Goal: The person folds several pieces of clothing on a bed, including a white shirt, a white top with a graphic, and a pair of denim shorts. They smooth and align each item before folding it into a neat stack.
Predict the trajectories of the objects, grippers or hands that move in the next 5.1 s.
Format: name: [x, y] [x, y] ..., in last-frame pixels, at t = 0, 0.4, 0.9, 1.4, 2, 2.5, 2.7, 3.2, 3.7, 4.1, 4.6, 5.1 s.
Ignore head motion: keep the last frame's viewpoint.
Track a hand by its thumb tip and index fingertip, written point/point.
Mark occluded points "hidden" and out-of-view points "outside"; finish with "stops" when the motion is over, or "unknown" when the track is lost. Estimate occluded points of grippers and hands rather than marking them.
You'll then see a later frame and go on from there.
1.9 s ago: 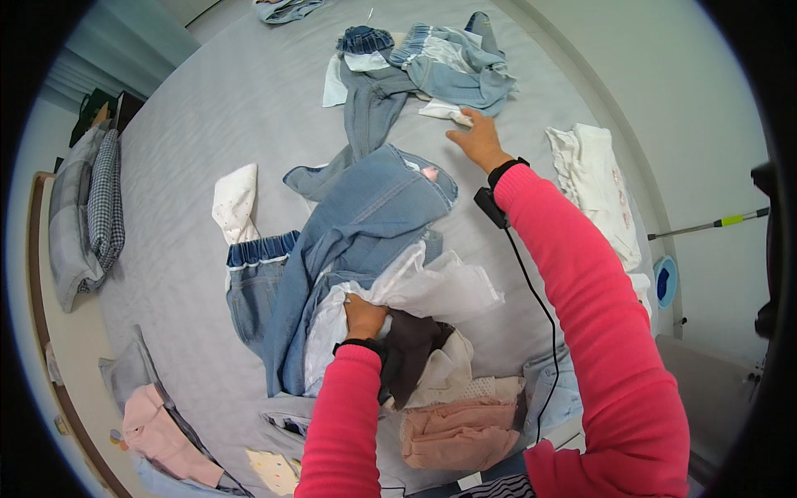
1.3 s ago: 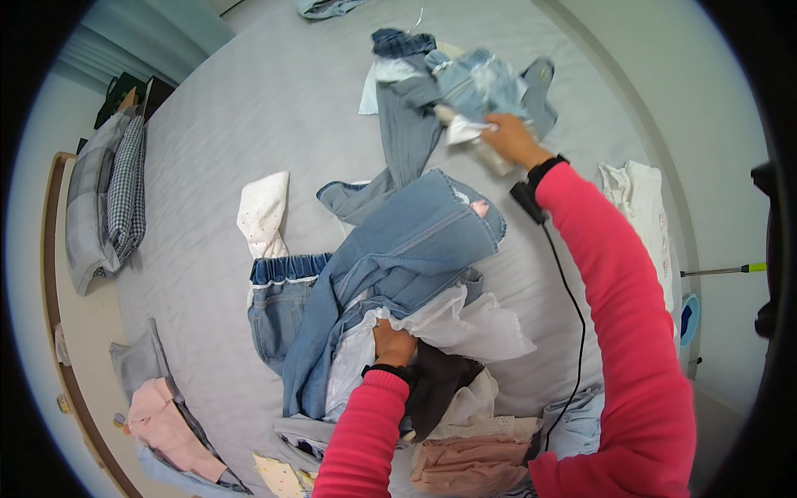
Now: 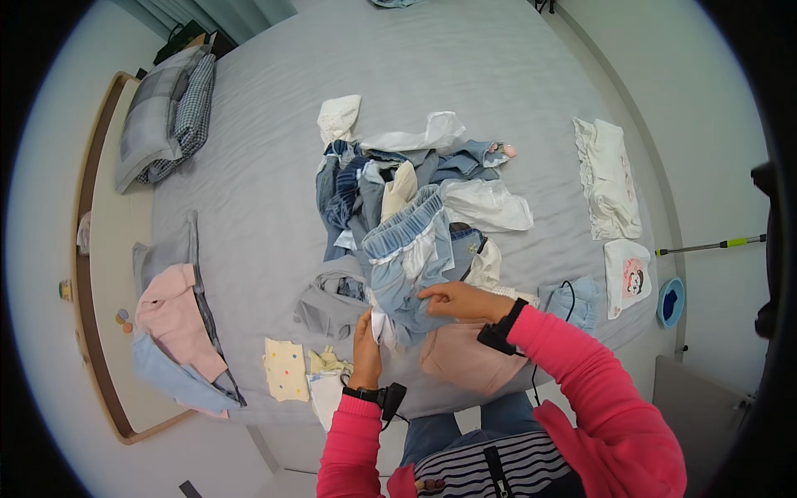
light blue denim pants: [408, 264] [413, 267] [397, 313] [370, 455] [421, 444] [404, 466] [408, 457] [452, 427] [435, 459] [469, 410] [427, 449] [411, 442]
left hand: [375, 316]/[376, 307] [385, 248]/[363, 241] [383, 289]/[391, 275] [315, 387]/[327, 375] [388, 396]/[391, 367] [428, 421]/[421, 396] [441, 445]/[437, 421] [416, 404]/[424, 383] [449, 463]/[466, 436] [454, 444]/[458, 416] [397, 412]/[422, 397] [370, 370]/[364, 341]
right hand: [431, 308]/[421, 296] [421, 284]/[425, 248] [448, 258]/[439, 220] [408, 395]/[389, 367] [438, 414]/[433, 400] [449, 429]/[440, 422] [432, 418]/[424, 400] [459, 401]/[449, 385] [434, 409]/[426, 379] [474, 370]/[472, 351] [441, 401]/[420, 390] [461, 422]/[441, 404]

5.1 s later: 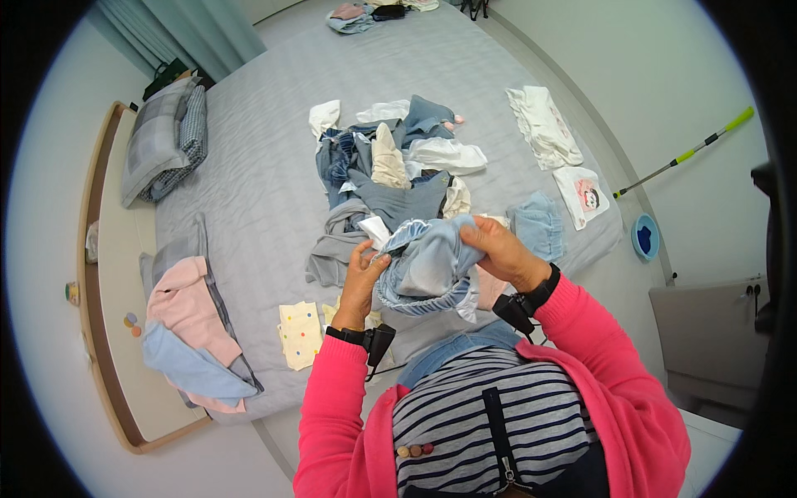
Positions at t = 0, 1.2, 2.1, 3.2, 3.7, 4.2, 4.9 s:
light blue denim pants: [430, 264] [420, 226] [434, 237] [415, 280] [408, 253] [425, 305] [417, 282]
left hand: [384, 252]/[374, 241] [361, 240]/[368, 228] [408, 259]/[400, 236] [375, 245]/[419, 244] [333, 250]/[349, 244] [422, 306]/[422, 289] [397, 322]/[396, 311]
right hand: [462, 231]/[443, 228] [503, 192]/[507, 171] [444, 255]/[431, 239] [434, 274]/[425, 252] [502, 206]/[496, 211] [431, 288]/[420, 266] [470, 287]/[465, 272]

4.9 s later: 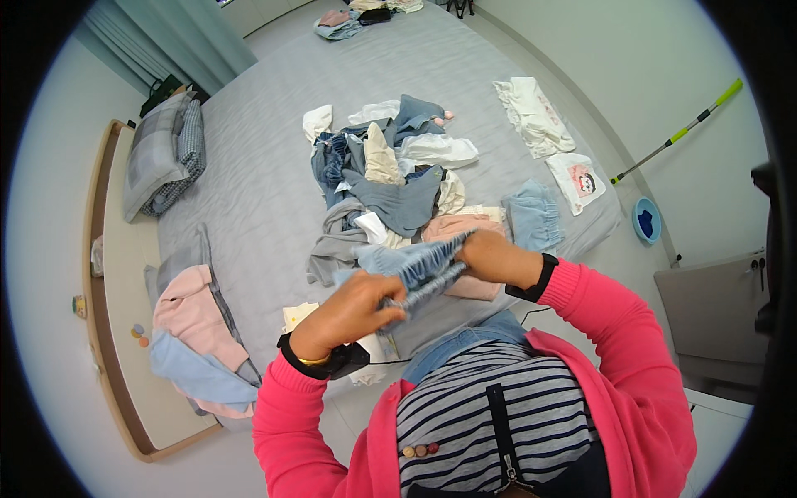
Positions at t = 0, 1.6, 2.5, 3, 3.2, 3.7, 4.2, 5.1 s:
light blue denim pants: [411, 270] [447, 258] [416, 216] [442, 220] [456, 216] [475, 215] [448, 264] [410, 233]
left hand: [392, 309]/[390, 298] [420, 294]/[421, 246] [362, 252]/[363, 246] [370, 227]/[356, 213] [427, 275]/[420, 261] [380, 279]/[385, 262] [408, 285]/[407, 272] [342, 237]/[341, 204]
right hand: [465, 273]/[459, 259] [451, 244]/[446, 234] [471, 241]/[471, 222] [450, 174]/[453, 190] [466, 138]/[454, 154] [506, 140]/[495, 144] [484, 232]/[478, 224] [470, 212]/[473, 192]

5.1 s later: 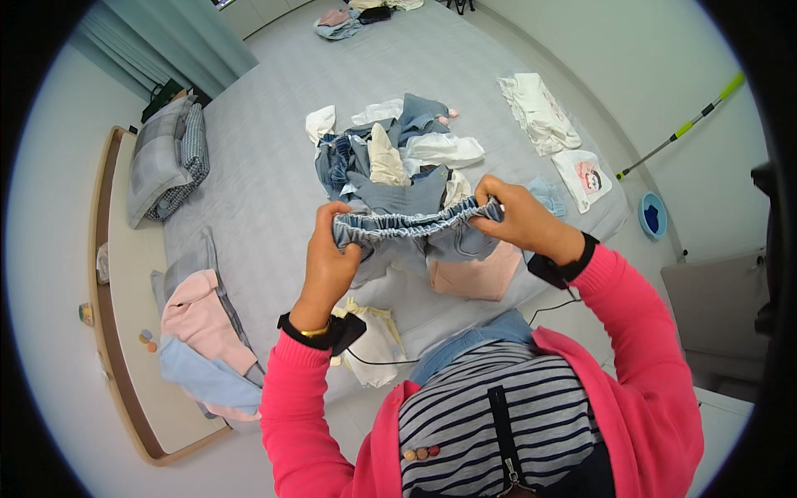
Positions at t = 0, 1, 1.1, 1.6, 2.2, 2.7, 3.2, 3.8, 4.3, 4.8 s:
light blue denim pants: [417, 239] [438, 324] [434, 318] [435, 263] [466, 190] [462, 224] [443, 214] [450, 251] [486, 251] [534, 238]
left hand: [348, 244]/[346, 211] [416, 288]/[412, 290] [417, 286]/[428, 280] [417, 234]/[405, 218] [403, 267]/[404, 255] [428, 239]/[431, 228] [313, 272]/[318, 258] [405, 248]/[420, 244] [441, 270]/[442, 228] [516, 209]/[515, 199]
right hand: [477, 216]/[481, 196] [486, 316]/[482, 297] [472, 293]/[457, 282] [451, 254]/[439, 219] [527, 144]/[504, 135] [485, 206]/[479, 182] [525, 166]/[517, 155] [485, 243]/[467, 222] [507, 255]/[504, 222] [553, 255]/[548, 244]

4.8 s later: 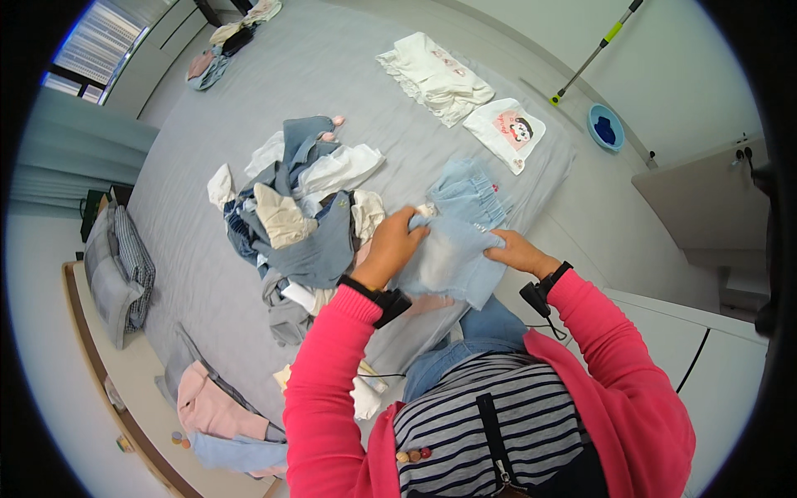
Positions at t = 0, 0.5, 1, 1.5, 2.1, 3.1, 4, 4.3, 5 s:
light blue denim pants: [451, 259] [477, 198] [471, 204] [463, 194] stops
dark blue jeans with gray lining: [305, 251] [305, 251] [305, 251] [305, 251] [286, 247] [263, 246] [315, 298] [311, 297] [318, 285]
left hand: [422, 230]/[418, 217] [473, 212]/[477, 177] [471, 233]/[468, 189] [358, 228]/[335, 209] [343, 283]/[333, 274] [270, 330]/[234, 297] [319, 338]/[315, 318] [320, 361]/[309, 335] [375, 375]/[371, 355]
right hand: [487, 254]/[480, 240] [504, 219]/[503, 190] [499, 236]/[488, 209] [463, 216]/[455, 200] [327, 269]/[316, 227] [257, 246]/[255, 225] [336, 315]/[325, 316] [328, 312]/[314, 306] [346, 308]/[316, 288]

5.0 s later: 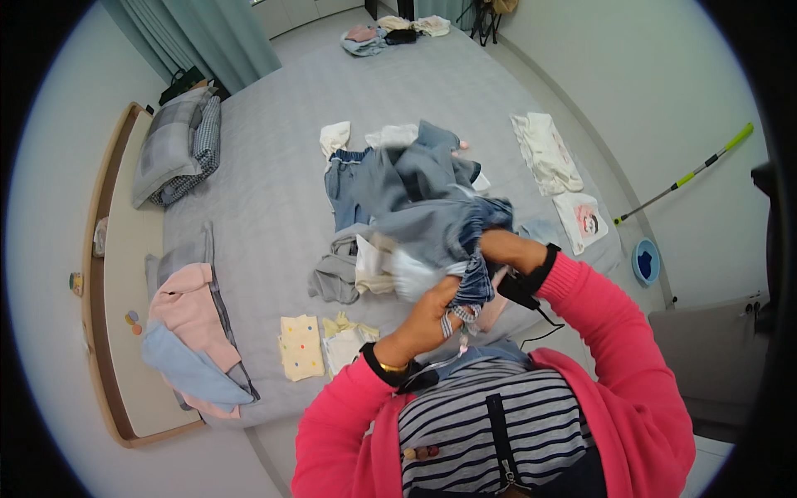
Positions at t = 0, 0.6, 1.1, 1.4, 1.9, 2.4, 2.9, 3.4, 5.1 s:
dark blue jeans with gray lining: [446, 230] [473, 251] [452, 263] [461, 252] [467, 256] [458, 257] [469, 263] [458, 267] [473, 259]
left hand: [472, 313]/[483, 291] [438, 254]/[431, 224] [435, 267]/[439, 249] [455, 284]/[430, 240] [460, 287]/[460, 274] [469, 288]/[463, 259] [464, 294]/[461, 277] [476, 297]/[473, 268] [449, 285]/[444, 253]
right hand: [457, 259]/[441, 233] [460, 258]/[442, 249] [444, 261]/[437, 250] [455, 255]/[443, 237] [470, 247]/[465, 232] [461, 256]/[451, 236] [470, 256]/[468, 232] [461, 271]/[454, 250] [477, 259]/[469, 245]

